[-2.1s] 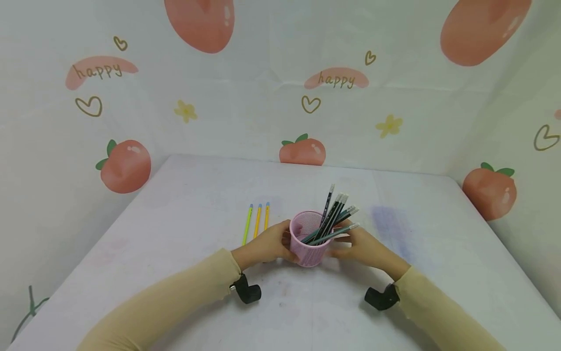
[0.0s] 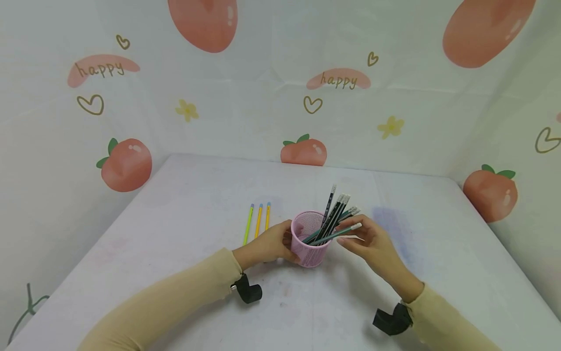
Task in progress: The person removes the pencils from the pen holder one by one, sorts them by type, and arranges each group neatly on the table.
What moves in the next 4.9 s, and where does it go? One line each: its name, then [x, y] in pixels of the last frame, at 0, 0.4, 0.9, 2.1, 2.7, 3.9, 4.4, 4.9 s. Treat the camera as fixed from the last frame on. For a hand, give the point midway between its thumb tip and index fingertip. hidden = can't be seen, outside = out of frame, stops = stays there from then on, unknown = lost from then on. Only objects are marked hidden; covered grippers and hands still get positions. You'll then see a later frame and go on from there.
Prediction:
teal pencil: [333, 236] [334, 236] [337, 232] [391, 186] [361, 205] [349, 231] stops
right hand: [338, 237] [337, 237] [343, 231] [405, 166] [364, 178] [349, 209] stops

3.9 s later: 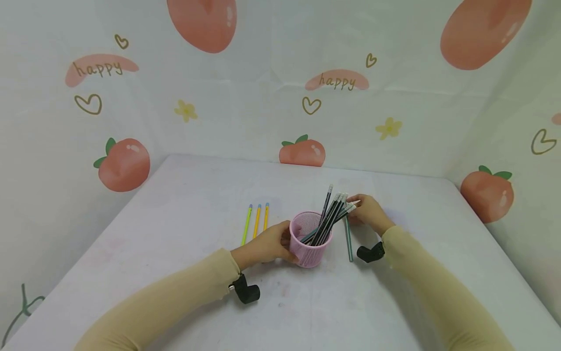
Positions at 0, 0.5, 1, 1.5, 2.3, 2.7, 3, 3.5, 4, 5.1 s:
bunch of dark pencils: [329, 221] [329, 221] [329, 221] [329, 221] [329, 221] [329, 221] [328, 220] [323, 223] [300, 235] [300, 238]
right hand: [347, 210] [345, 211] [343, 212] [344, 212] [351, 195] [349, 201] [347, 208] [329, 211] [293, 228] [300, 216]

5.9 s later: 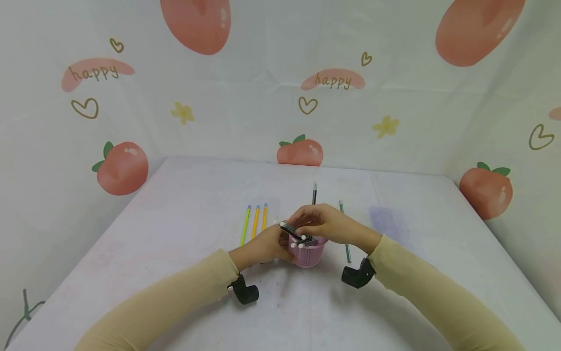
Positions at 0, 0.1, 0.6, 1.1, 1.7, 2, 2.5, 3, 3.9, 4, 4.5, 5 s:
teal pencil: hidden hidden [294, 229] [314, 201] [362, 176] [361, 191] [356, 215] [353, 229] stops
right hand: [289, 232] [289, 232] [292, 229] [314, 197] [364, 166] [367, 176] [358, 194] [352, 211] [350, 214] stops

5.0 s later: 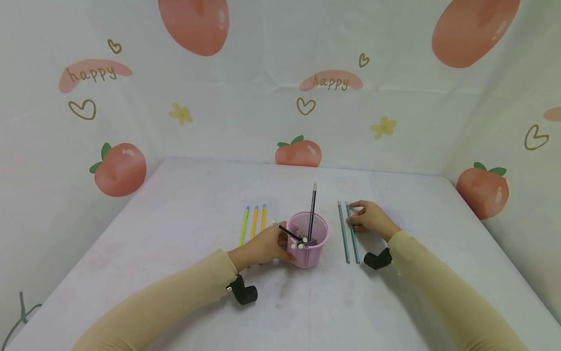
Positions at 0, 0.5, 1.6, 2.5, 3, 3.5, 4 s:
black pencil with white eraser: [312, 214] [312, 214] [312, 214] [312, 214] [315, 211] [324, 199] [356, 177]
right hand: [347, 215] [349, 212] [322, 195] [309, 210] [314, 207] [325, 189] [361, 163]

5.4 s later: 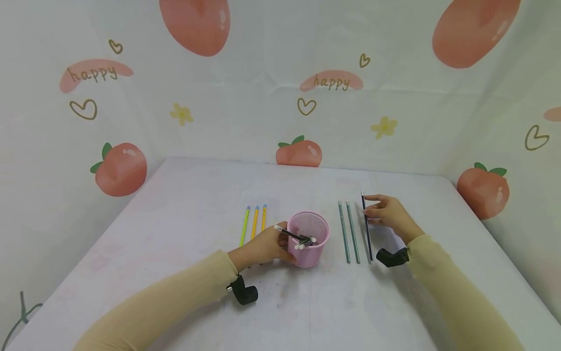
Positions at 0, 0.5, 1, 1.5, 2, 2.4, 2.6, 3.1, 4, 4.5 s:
black pencil with white eraser: [366, 227] [363, 232] [362, 232] [362, 231] [362, 231] [361, 230] [361, 230] [358, 220] stops
right hand: [364, 205] [359, 213] [357, 213] [356, 214] [357, 214] [356, 214] [356, 214] [360, 211] [334, 213] [320, 246]

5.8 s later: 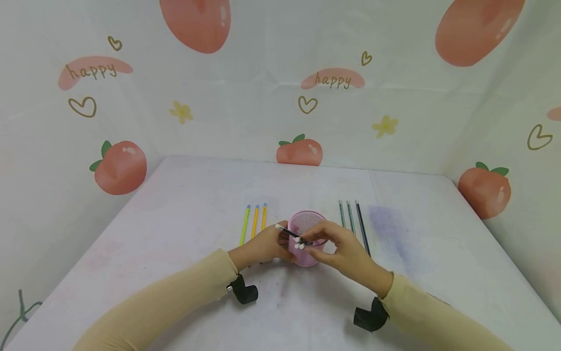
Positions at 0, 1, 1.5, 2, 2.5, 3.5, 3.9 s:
black pencil with white eraser: [306, 242] [312, 231] [336, 207] [376, 180] [382, 186] [373, 223] [375, 229]
right hand: [303, 247] [313, 235] [342, 202] [383, 173] [388, 170] [370, 198] [369, 207]

